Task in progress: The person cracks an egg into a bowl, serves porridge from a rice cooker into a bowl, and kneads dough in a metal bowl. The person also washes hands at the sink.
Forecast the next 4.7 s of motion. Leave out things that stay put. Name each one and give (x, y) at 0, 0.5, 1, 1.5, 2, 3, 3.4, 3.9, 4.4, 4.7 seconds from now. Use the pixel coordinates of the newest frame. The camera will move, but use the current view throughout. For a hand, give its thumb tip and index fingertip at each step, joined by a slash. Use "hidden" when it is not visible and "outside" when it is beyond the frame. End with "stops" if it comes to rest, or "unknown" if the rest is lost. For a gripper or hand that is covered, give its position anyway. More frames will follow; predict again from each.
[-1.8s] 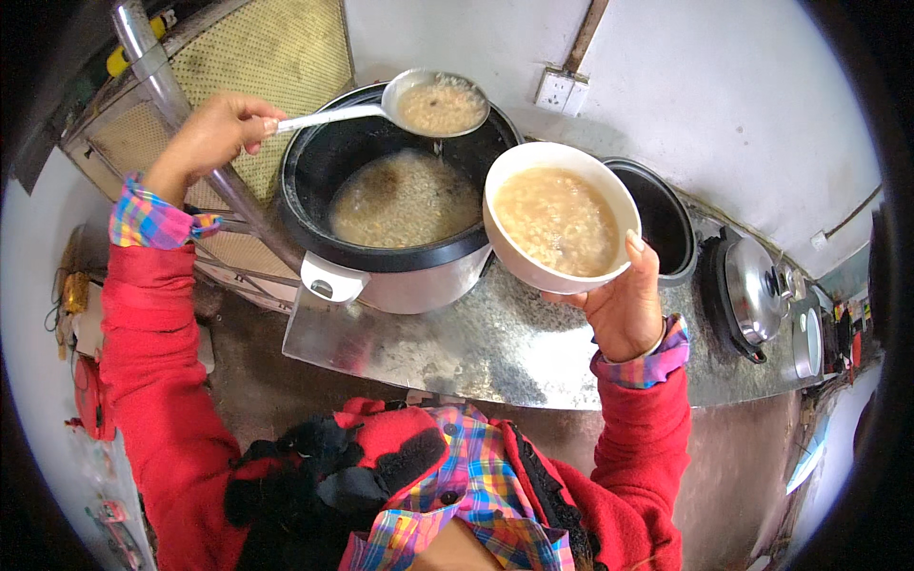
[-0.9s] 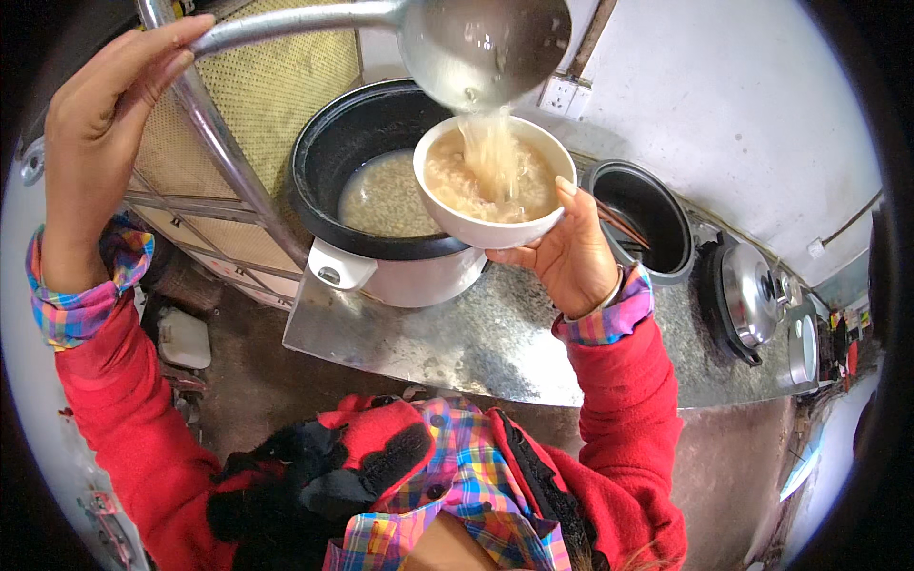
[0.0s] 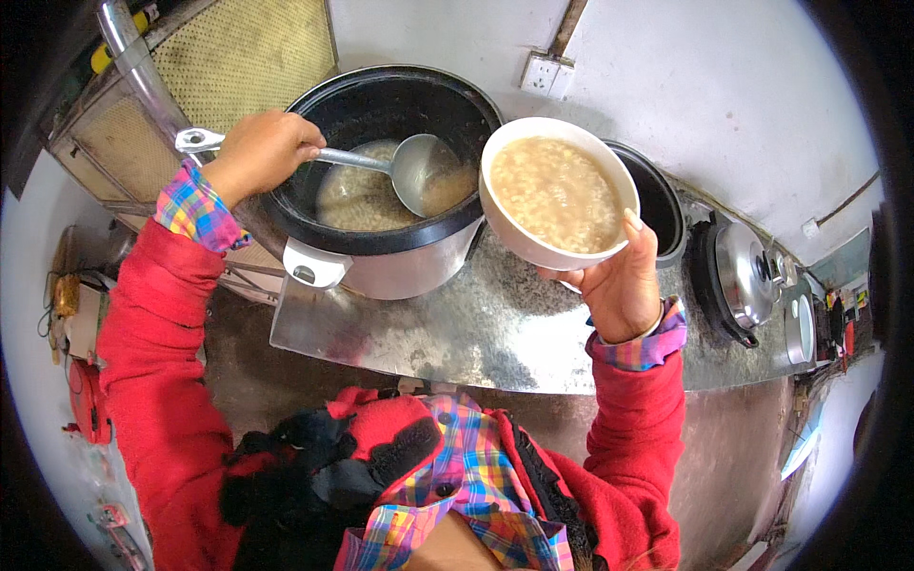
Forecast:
metal ladle with long flat handle: (396, 168) (377, 131) (360, 49) (379, 46) (354, 83) (282, 118) hidden hidden hidden hidden
white porridge bowl: (558, 193) (547, 216) (431, 235) (387, 259) (421, 314) (572, 559) outside outside outside outside
left hand: (316, 150)/(316, 145) (242, 143)/(253, 143) (166, 91)/(182, 82) (147, 104)/(166, 82) (190, 132)/(206, 128) (263, 121)/(262, 124) (317, 64)/(312, 52) (680, 438)/(689, 439) outside outside
right hand: (632, 209)/(580, 185) (631, 222)/(579, 194) (550, 190)/(498, 176) (532, 195)/(481, 183) (563, 273)/(517, 233) outside/(660, 563) outside outside outside outside

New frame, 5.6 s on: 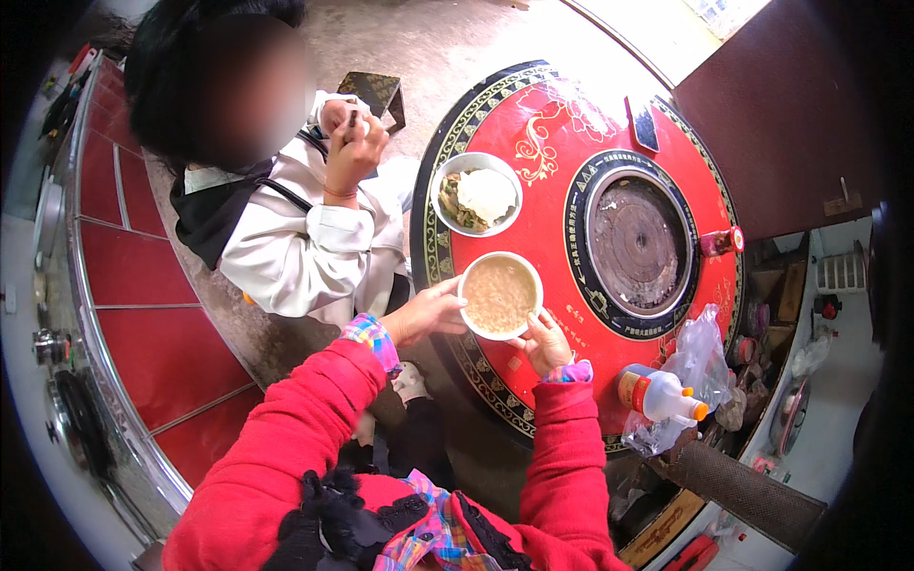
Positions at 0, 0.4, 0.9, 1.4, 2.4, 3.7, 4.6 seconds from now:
white porridge bowl: (500, 295) (499, 280) (443, 352) hidden hidden hidden hidden
left hand: (466, 299)/(471, 280) (466, 298)/(454, 281) (324, 425)/(326, 397) (126, 452)/(126, 445) (53, 412)/(50, 416) unknown
right hand: (529, 314)/(522, 299) (538, 305)/(524, 294) (324, 418)/(314, 413) (164, 412)/(165, 398) (68, 332)/(69, 328) unknown

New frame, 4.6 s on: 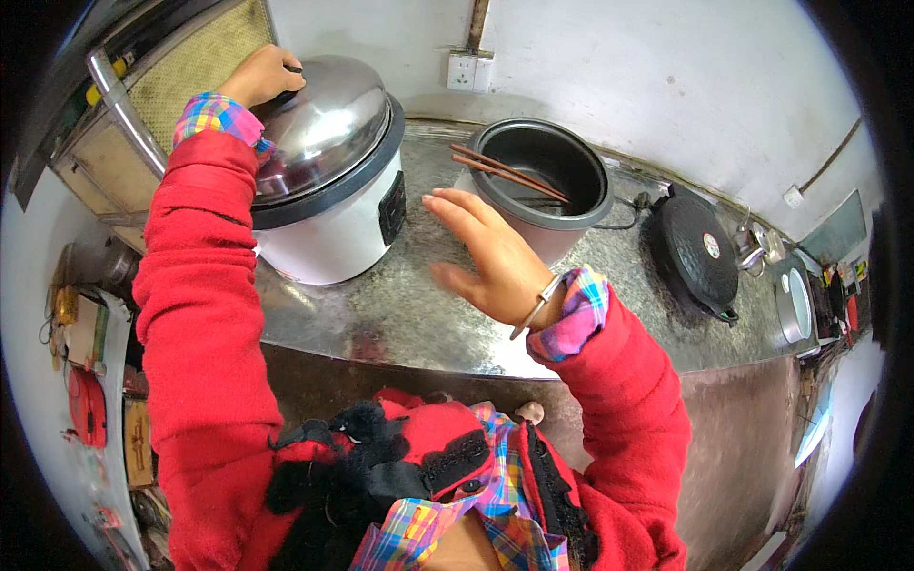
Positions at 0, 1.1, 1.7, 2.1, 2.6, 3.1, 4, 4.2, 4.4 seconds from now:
domed steel rice cooker lid with black handle: (311, 126) (307, 133) (404, 139) (404, 139) hidden hidden hidden hidden hidden
left hand: (298, 83)/(293, 71) (296, 88)/(290, 77) (428, 95)/(437, 64) (776, 261)/(781, 248) (810, 418)/(811, 420) (808, 458)/(805, 464) unknown
right hand: (441, 268)/(430, 199) (362, 194)/(376, 135) (512, 302)/(509, 270) (713, 399)/(722, 380) (734, 500)/(739, 499) (744, 533)/(744, 536) outside unknown

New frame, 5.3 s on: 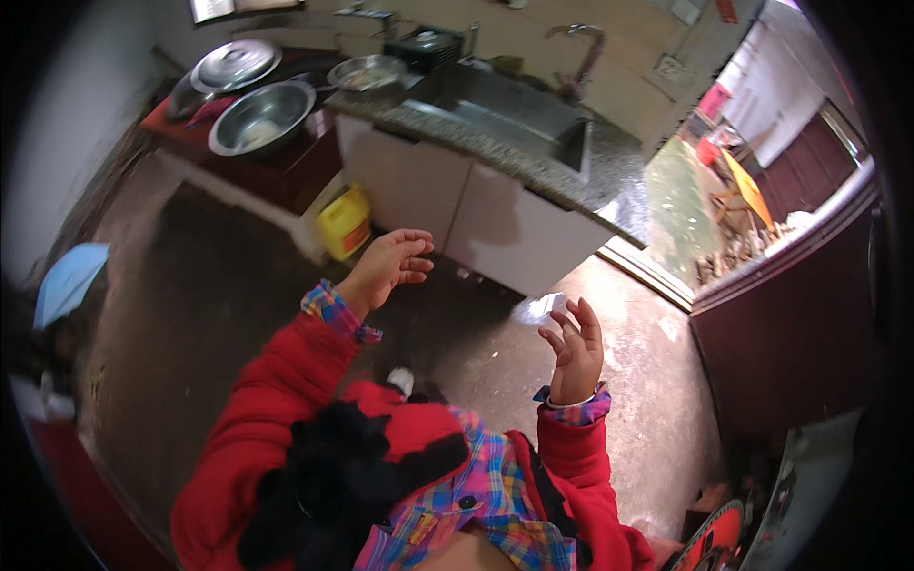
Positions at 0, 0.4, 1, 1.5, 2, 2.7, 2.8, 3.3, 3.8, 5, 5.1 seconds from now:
left hand: (423, 243)/(430, 239) (458, 173)/(463, 173) (499, 107)/(500, 113) (542, 81)/(548, 89) (540, 85)/(544, 86) (533, 86)/(535, 101) (532, 83)/(534, 95) (539, 103)/(542, 110) (540, 101)/(543, 107) (362, 154)/(365, 153) (336, 171)/(340, 168)
right hand: (569, 329)/(580, 301) (574, 211)/(586, 194) (566, 99)/(573, 86) (567, 91)/(573, 81) (550, 92)/(544, 87) (537, 96)/(529, 101) (536, 90)/(530, 91) (531, 110)/(525, 108) (531, 107)/(526, 106) (386, 151)/(383, 155) (364, 165)/(360, 169)

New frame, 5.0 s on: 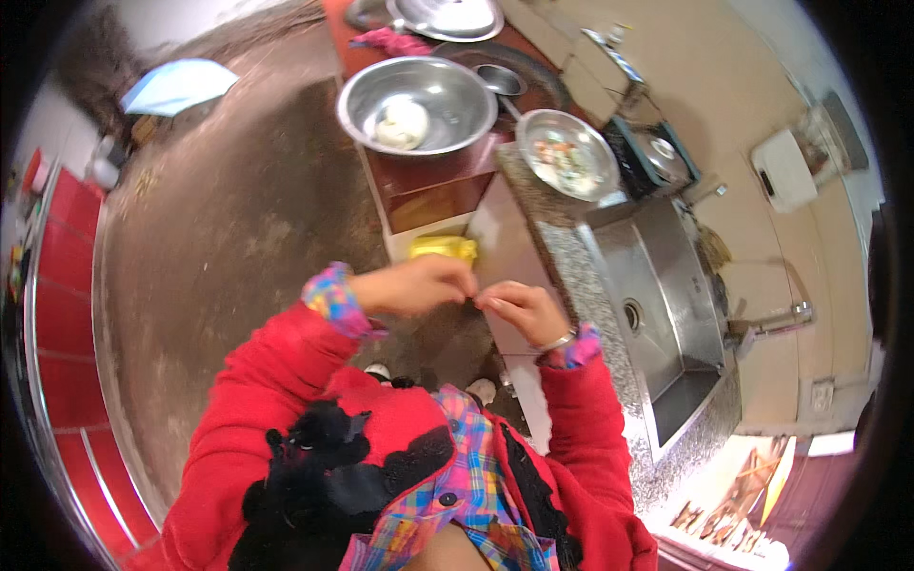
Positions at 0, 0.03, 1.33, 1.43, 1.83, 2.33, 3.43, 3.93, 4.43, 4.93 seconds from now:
lump of white dough: (401, 124) (401, 124) (401, 124) (401, 124) (401, 124) (401, 124) (403, 137) (404, 149) (391, 123) (399, 123)
left hand: (466, 298)/(473, 294) (420, 295)/(430, 290) (139, 101)/(148, 97) (141, 78)/(154, 74) (163, 188)/(161, 190) (199, 46)/(215, 44) (385, 153)/(408, 159) (406, 176)/(410, 173) (376, 118)/(384, 116) (378, 118)/(385, 125)
right hand: (500, 309)/(494, 304) (460, 307)/(456, 300) (143, 130)/(134, 117) (144, 102)/(139, 92) (299, 169)/(317, 168) (326, 211)/(340, 203) (390, 171)/(403, 195) (395, 174)/(414, 191) (407, 180)/(425, 193) (406, 177)/(422, 191)

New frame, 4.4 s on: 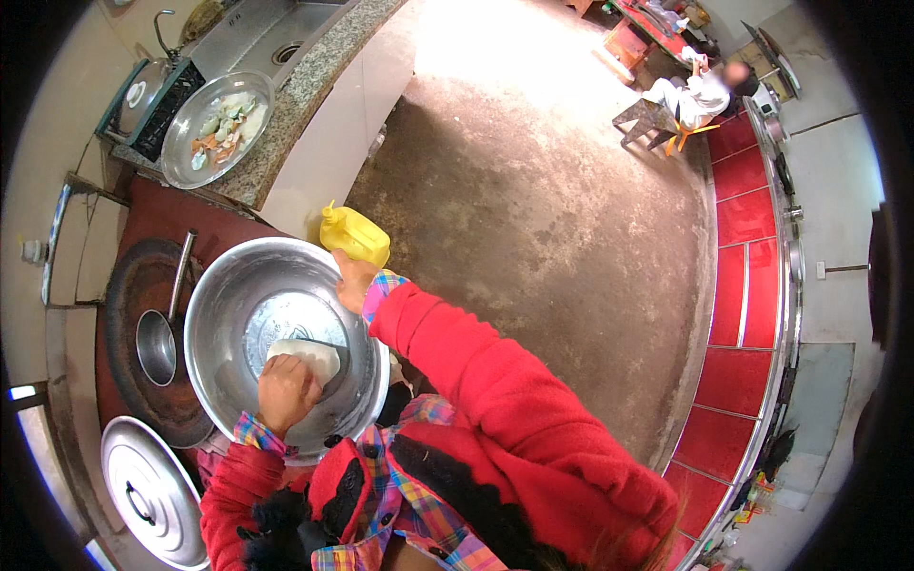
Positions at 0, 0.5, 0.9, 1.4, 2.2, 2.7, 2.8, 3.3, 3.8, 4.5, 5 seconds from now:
lump of white dough: (304, 364) (292, 365) (296, 345) (308, 377) (301, 344) (310, 386) (308, 380) (306, 344) (299, 373) (297, 356) (316, 355)
left hand: (320, 376)/(308, 375) (313, 387)/(312, 369) (339, 334)/(324, 313) (324, 366)/(311, 362) (320, 304)/(307, 306) (343, 393)/(318, 366) (348, 385)/(322, 358) (329, 303)/(309, 300) (335, 377)/(317, 355) (362, 351)/(345, 328) (270, 257)/(267, 252)
right hand: (341, 281)/(336, 255) (342, 282)/(338, 258) (350, 286)/(343, 247) (344, 268)/(337, 242) (347, 273)/(340, 243) (348, 269)/(340, 248) (345, 274)/(338, 249) (347, 272)/(339, 240) (348, 274)/(339, 248) (345, 269)/(338, 241) (335, 311)/(323, 271)

